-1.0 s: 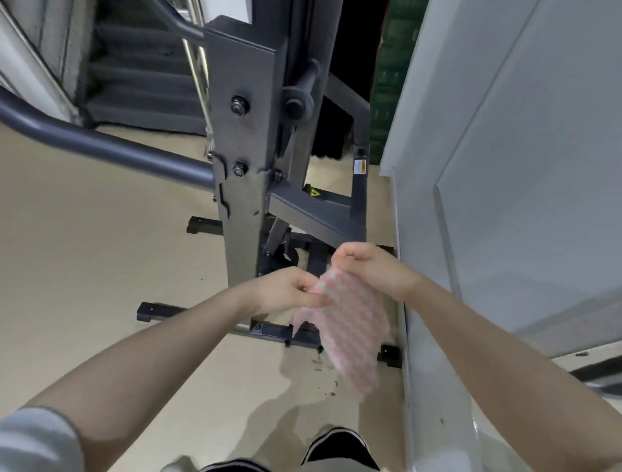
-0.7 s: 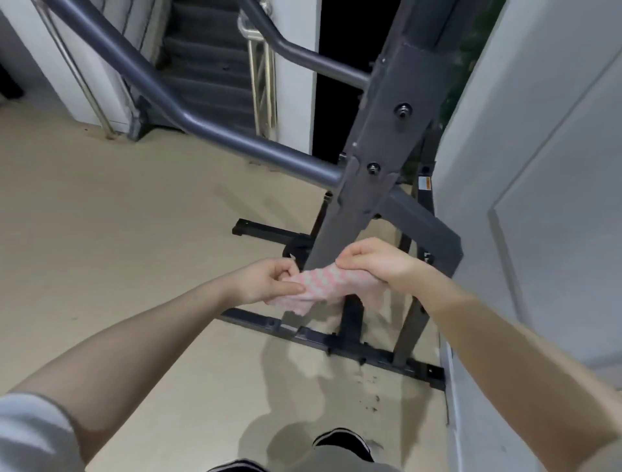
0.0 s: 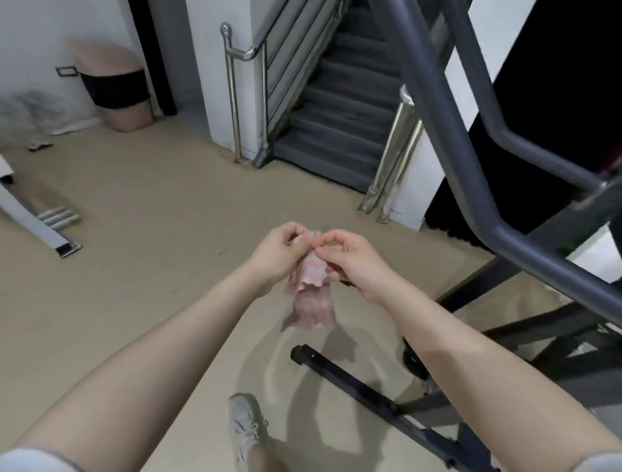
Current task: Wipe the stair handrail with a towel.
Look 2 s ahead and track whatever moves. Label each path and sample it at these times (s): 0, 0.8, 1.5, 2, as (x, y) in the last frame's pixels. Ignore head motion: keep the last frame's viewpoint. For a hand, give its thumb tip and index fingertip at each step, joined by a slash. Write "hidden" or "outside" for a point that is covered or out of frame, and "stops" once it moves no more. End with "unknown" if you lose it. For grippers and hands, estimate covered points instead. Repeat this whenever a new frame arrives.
pink and white striped towel: (310, 282) (238, 119) (329, 90) (400, 89)
left hand: (317, 236)/(311, 244) (247, 105)/(246, 96) (342, 76)/(342, 80) (402, 78)/(405, 80)
right hand: (319, 252)/(315, 248) (250, 109)/(245, 103) (340, 82)/(343, 84) (411, 81)/(412, 83)

